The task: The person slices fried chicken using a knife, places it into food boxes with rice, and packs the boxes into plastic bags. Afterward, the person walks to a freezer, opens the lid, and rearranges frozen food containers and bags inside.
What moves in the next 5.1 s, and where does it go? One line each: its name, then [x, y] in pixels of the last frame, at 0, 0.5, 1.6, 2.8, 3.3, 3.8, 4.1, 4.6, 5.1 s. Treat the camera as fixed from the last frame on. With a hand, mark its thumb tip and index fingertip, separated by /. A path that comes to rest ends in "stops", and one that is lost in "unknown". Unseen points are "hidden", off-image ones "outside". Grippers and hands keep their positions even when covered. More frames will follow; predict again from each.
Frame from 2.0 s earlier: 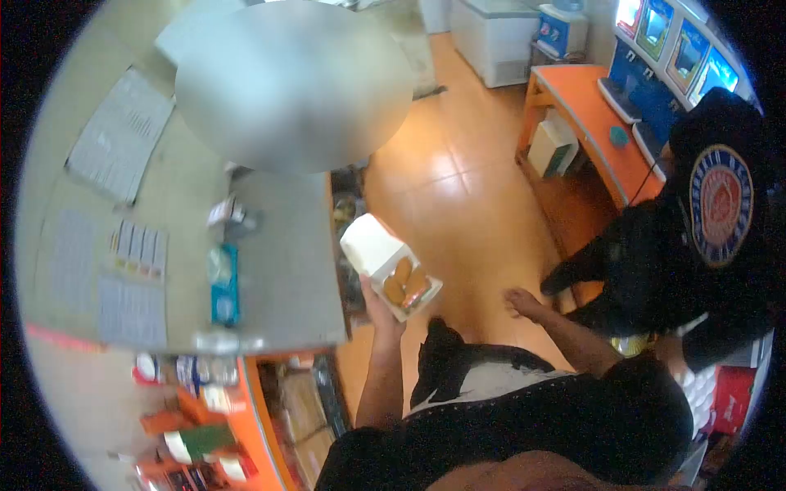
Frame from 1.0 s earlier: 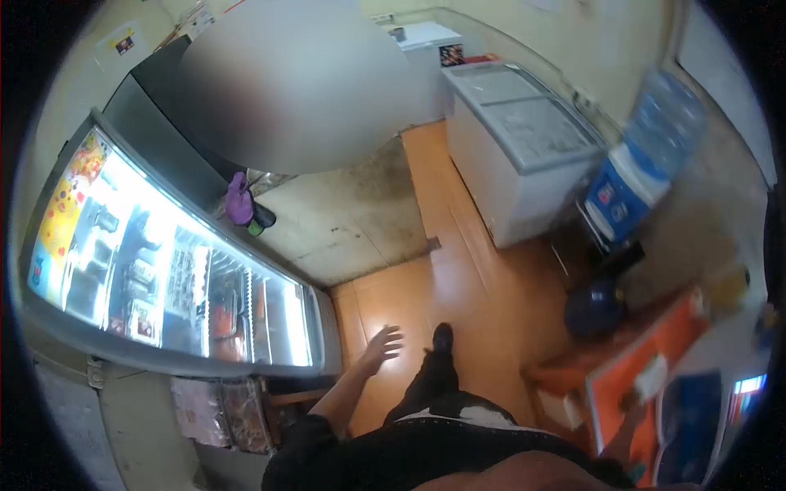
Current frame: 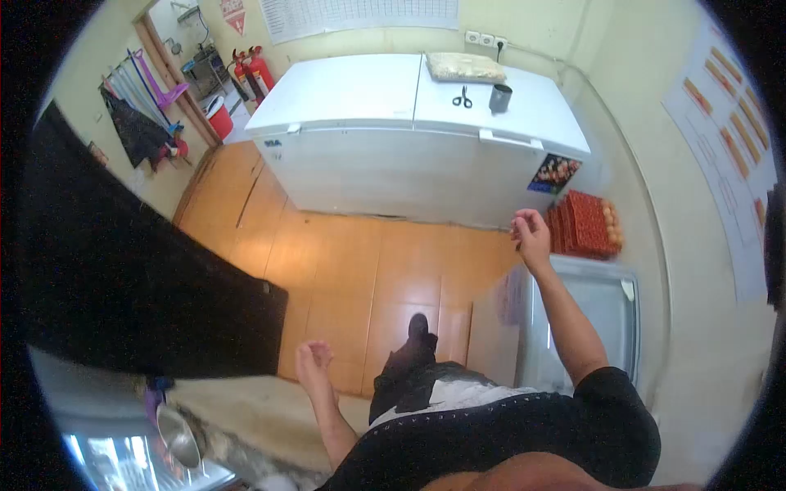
plastic-wrapped tray of food: [465, 66] [465, 66] [371, 60] [366, 65] stops
black-handled scissors: [463, 98] [463, 98] [463, 98] [381, 84] [385, 87] [382, 93] [376, 105] stops
metal mug: [500, 98] [500, 98] [500, 98] [500, 98] [402, 66] stops
white chest freezer lid: [494, 101] [494, 101] [494, 101] [494, 101] [499, 103] [518, 77] [527, 65] stops
translucent container with white label: hidden hidden hidden hidden hidden [451, 80] [451, 80] [451, 80] [468, 63]
round tub covered in plastic wrap: hidden hidden hidden hidden hidden [462, 80] [461, 95] [453, 110] [453, 110]
left hand: [302, 342]/[317, 339] [423, 80]/[421, 85] [362, 88]/[366, 92] [391, 88]/[386, 82] [402, 62]/[403, 56] [405, 76]/[400, 74] [430, 106]/[424, 105] [444, 112]/[440, 114] [450, 102]/[447, 103]
right hand: [519, 218]/[517, 216] [520, 67]/[519, 71] [479, 58]/[472, 59] [472, 91]/[470, 94] [541, 81]/[534, 81] [519, 5]/[513, 6] [469, 100]/[471, 101] [463, 92]/[468, 96] [486, 70]/[483, 72]

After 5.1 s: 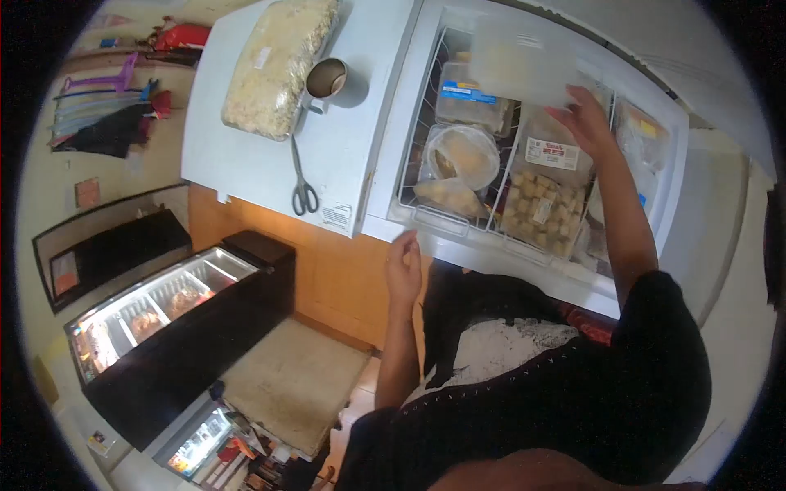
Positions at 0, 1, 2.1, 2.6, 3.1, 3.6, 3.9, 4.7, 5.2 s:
translucent container with white label: [524, 64] [603, 133] stops
container lid with blue label: [473, 95] [466, 92] [360, 217] [388, 190] [484, 91] stops
round tub covered in plastic wrap: [461, 157] [461, 157] [461, 157] [461, 157] [461, 157] [464, 153] [532, 152] [551, 189] [562, 194]
clear bag of yellow nuggets: [448, 196] [448, 196] [448, 196] [448, 196] [448, 196] [456, 191] [452, 192] [448, 177] [454, 172]
left hand: [414, 244]/[413, 233] [411, 169]/[410, 161] [336, 242]/[336, 236] [354, 211]/[354, 203] [462, 88]/[448, 82] [436, 194]/[426, 172] [441, 199]/[439, 182] [433, 171]/[439, 160] [443, 163]/[438, 137]
right hand: [570, 89]/[562, 85] [491, 82]/[499, 88] [482, 94]/[470, 85] [498, 73]/[494, 64] [524, 152]/[520, 142] [487, 143]/[489, 131] [572, 149]/[579, 142] [591, 197]/[610, 182] [598, 202]/[619, 197]

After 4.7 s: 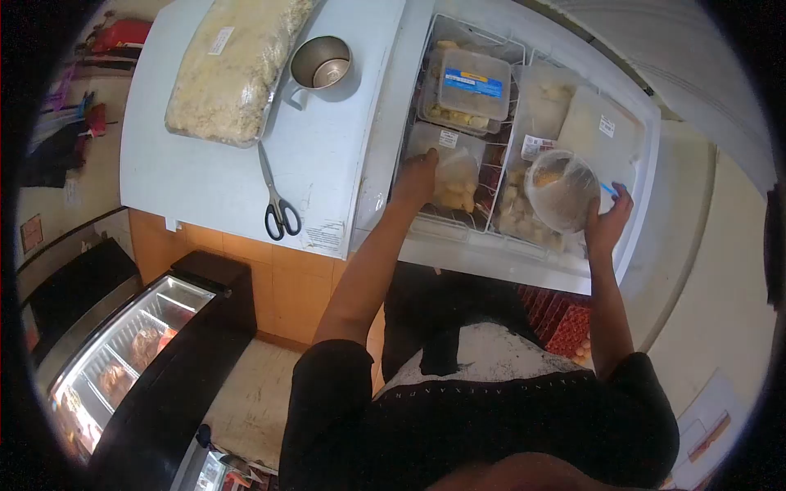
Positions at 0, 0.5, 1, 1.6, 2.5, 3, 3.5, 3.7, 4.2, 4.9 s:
translucent container with white label: [601, 133] [601, 133] [601, 133] [601, 130] [603, 235] stops
round tub covered in plastic wrap: [562, 190] [565, 191] [502, 198] [289, 191] [281, 181] stops
clear bag of yellow nuggets: [452, 180] [468, 175] [487, 180] [487, 180] [487, 180] [487, 180] [447, 176] [450, 171] [439, 164] [435, 159]
left hand: [428, 173]/[433, 161] [444, 165]/[437, 135] [473, 197]/[463, 185] [292, 232]/[291, 220] [367, 260]/[350, 247] [435, 212]/[433, 200] [454, 201]/[438, 184] [442, 183]/[420, 165] [448, 192]/[433, 177] [448, 179]/[438, 180]
right hand: [600, 197]/[617, 183] [600, 198]/[617, 193] [533, 213]/[532, 198] [626, 159]/[625, 170] [641, 247]/[654, 241] [494, 176]/[495, 158] [451, 178]/[459, 164] [453, 190]/[463, 176] [457, 175]/[460, 161] [449, 158]/[454, 149]

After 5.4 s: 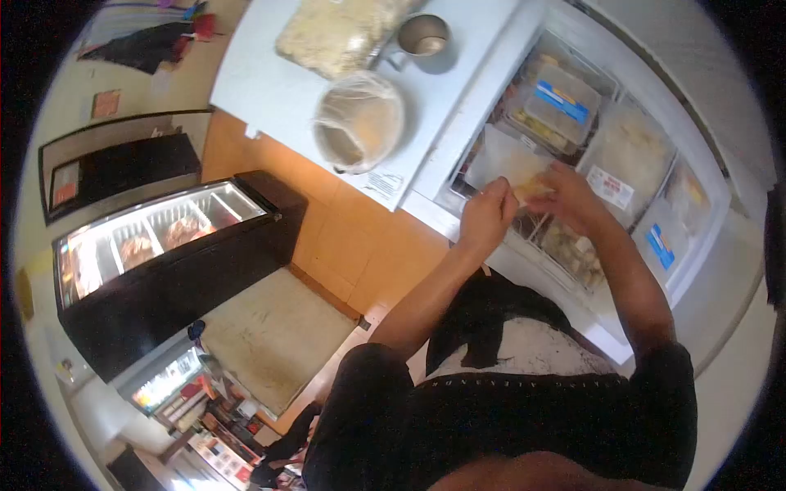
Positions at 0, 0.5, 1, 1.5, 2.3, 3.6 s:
clear bag of yellow nuggets: [513, 168] [270, 154] [285, 88] stops
clear container lid with white label: [519, 157] [519, 157] [510, 168] [508, 166] [544, 176] [511, 156]
left hand: [506, 192]/[501, 195] [163, 176]/[173, 161] [258, 95]/[266, 96] [251, 120]/[249, 113] [412, 202]/[416, 198] [501, 127]/[499, 126]
right hand: [540, 172]/[531, 172] [566, 104]/[568, 91] [538, 159]/[559, 166] [540, 160]/[547, 158] [579, 181]/[585, 181] [575, 147]/[577, 148]

